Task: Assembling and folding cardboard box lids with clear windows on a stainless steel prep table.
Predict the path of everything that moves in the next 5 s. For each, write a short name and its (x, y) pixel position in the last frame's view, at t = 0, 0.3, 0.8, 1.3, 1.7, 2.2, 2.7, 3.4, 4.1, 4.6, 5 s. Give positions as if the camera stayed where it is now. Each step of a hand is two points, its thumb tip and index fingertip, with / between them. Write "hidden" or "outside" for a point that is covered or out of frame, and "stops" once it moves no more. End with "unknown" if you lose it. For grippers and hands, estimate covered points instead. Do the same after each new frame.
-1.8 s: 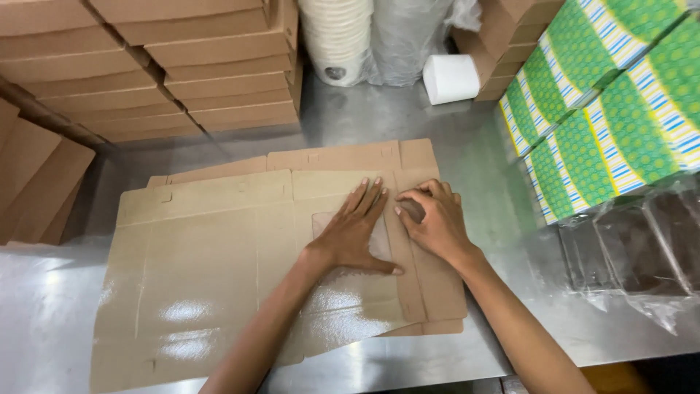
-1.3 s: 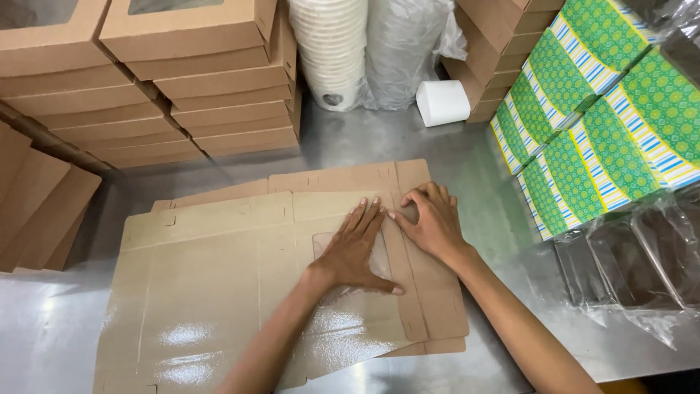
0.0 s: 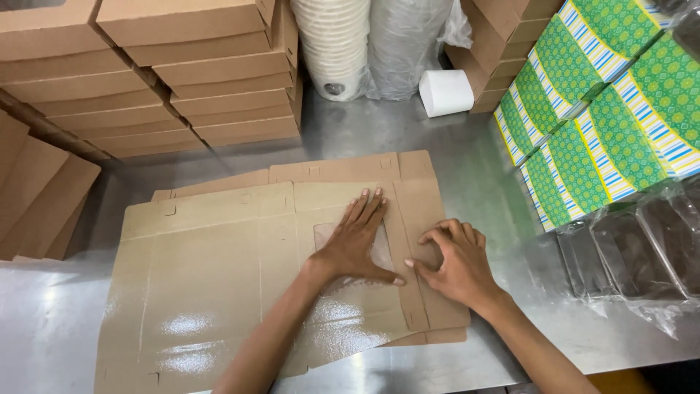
flat cardboard box blank with clear window: (260, 279) (261, 278) (261, 278) (260, 277) (261, 277) (262, 273) (259, 277) (246, 275) (184, 307) (255, 257) (254, 257)
left hand: (403, 288)/(387, 205) (404, 289)/(388, 204) (403, 288)/(387, 204) (404, 288)/(387, 204) (405, 289)/(387, 204) (402, 285)/(385, 220) (376, 358)/(403, 353) (343, 314)/(356, 306) (349, 160)/(339, 173) (407, 252)/(398, 209) (402, 254)/(395, 210)
right hand: (412, 265)/(423, 245) (400, 214)/(414, 201) (404, 230)/(413, 210) (417, 296)/(424, 257) (410, 265)/(413, 229) (399, 208)/(393, 187) (417, 231)/(412, 236) (403, 232)/(387, 224) (428, 217)/(413, 225) (411, 241)/(419, 258) (419, 223)/(425, 223)

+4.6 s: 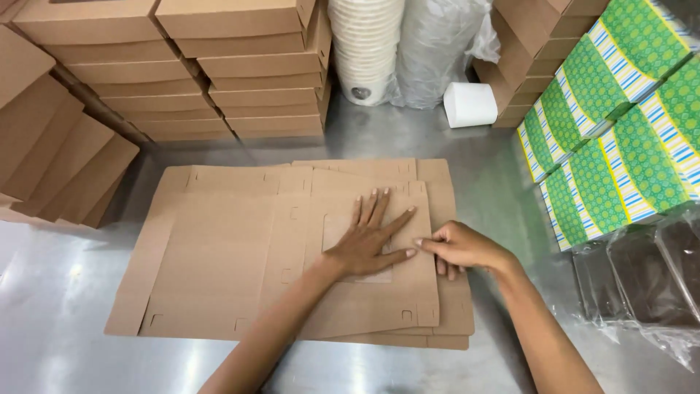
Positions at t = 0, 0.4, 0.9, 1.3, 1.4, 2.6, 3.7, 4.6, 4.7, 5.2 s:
left hand: (417, 256)/(412, 214) (411, 258)/(408, 215) (400, 232)/(388, 196) (404, 240)/(396, 205) (404, 240)/(398, 207) (405, 241)/(395, 199) (401, 300)/(396, 210) (392, 302)/(397, 212) (391, 304)/(397, 212) (391, 308)/(397, 212)
right hand: (421, 246)/(428, 264) (431, 229)/(438, 230) (427, 218)/(432, 201) (426, 214)/(425, 189) (427, 211)/(422, 187) (416, 257)/(412, 221) (411, 196)/(415, 192) (408, 253)/(420, 225) (407, 262)/(416, 232) (405, 306)/(412, 270)

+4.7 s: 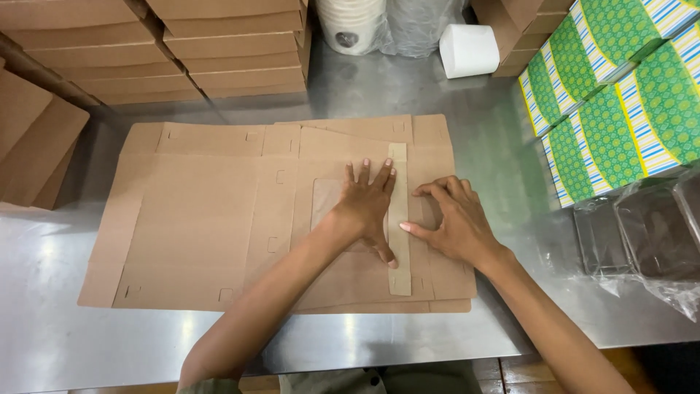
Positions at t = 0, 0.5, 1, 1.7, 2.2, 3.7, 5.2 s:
left hand: (391, 271)/(394, 175) (391, 276)/(393, 175) (392, 275)/(393, 175) (394, 275)/(394, 173) (391, 273)/(394, 174) (380, 191)/(371, 155) (390, 274)/(399, 254)
right hand: (406, 227)/(414, 196) (405, 273)/(411, 236) (409, 214)/(413, 192) (406, 164)/(415, 147) (408, 223)/(411, 187) (417, 219)/(408, 212) (454, 201)/(442, 182)

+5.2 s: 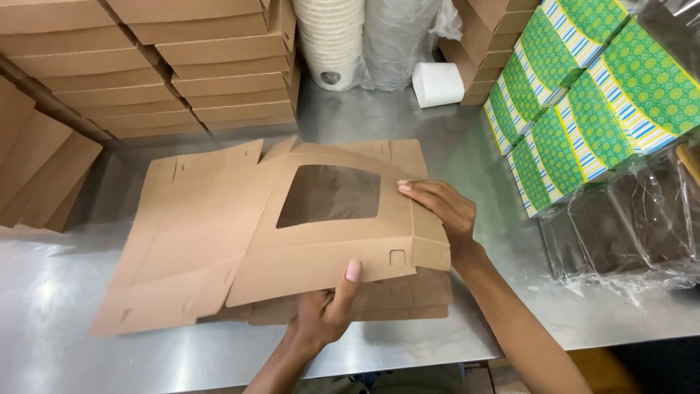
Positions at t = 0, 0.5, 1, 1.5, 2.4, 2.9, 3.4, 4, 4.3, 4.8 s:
flat cardboard box blank with clear window: (246, 224) (217, 233) (227, 146) (268, 100) (249, 124) (243, 202) (263, 239) (253, 242) (251, 242) (247, 246)
left hand: (357, 268)/(368, 254) (373, 290)/(357, 249) (408, 158)/(330, 187) (303, 215)/(310, 213) (168, 138)/(174, 138) (219, 302)/(238, 276) (336, 314)/(303, 281) (406, 270)/(406, 233) (412, 278)/(399, 243) (391, 228)/(384, 219)
right hand: (413, 205)/(404, 190) (410, 238)/(405, 228) (425, 213)/(428, 242) (454, 168)/(444, 185) (462, 160)/(452, 169) (424, 176)/(421, 189) (405, 192)/(428, 206) (400, 203)/(404, 219) (397, 195)/(400, 180) (390, 182)/(392, 159)

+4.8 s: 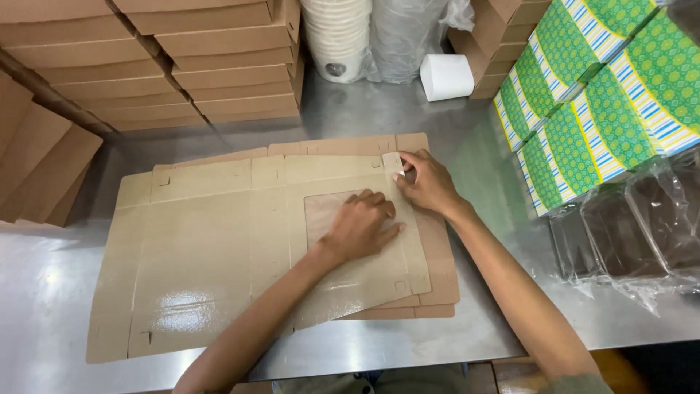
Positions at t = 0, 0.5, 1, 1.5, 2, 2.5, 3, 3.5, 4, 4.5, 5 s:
left hand: (399, 227)/(391, 217) (388, 206)/(383, 170) (390, 209)/(392, 185) (390, 208)/(392, 184) (390, 211)/(392, 186) (396, 228)/(401, 199) (423, 308)/(432, 253) (424, 265)/(424, 265) (424, 297)/(429, 276) (414, 264)/(410, 206) (415, 269)/(400, 191)
right hand: (397, 179)/(399, 155) (398, 184)/(399, 178) (402, 176)/(402, 170) (396, 178)/(404, 160) stops

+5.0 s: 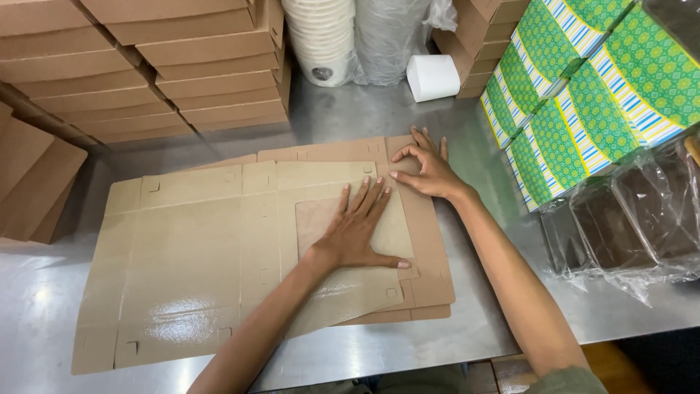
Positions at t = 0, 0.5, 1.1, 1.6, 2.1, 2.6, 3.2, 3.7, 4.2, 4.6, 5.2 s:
left hand: (408, 270)/(390, 192) (403, 272)/(389, 191) (397, 271)/(387, 191) (396, 271)/(388, 191) (396, 274)/(386, 193) (396, 272)/(387, 193) (397, 273)/(388, 194) (380, 186)/(390, 172) (364, 173)/(371, 164) (370, 169)/(371, 167) (375, 191)/(388, 174)
right hand: (391, 176)/(397, 161) (393, 178)/(397, 162) (410, 257)/(406, 198) (407, 281)/(399, 210) (402, 283)/(399, 204) (394, 283)/(391, 205) (392, 277)/(396, 204) (391, 288)/(402, 289) (400, 300)/(399, 269) (400, 296)/(398, 264) (385, 297)/(374, 285)

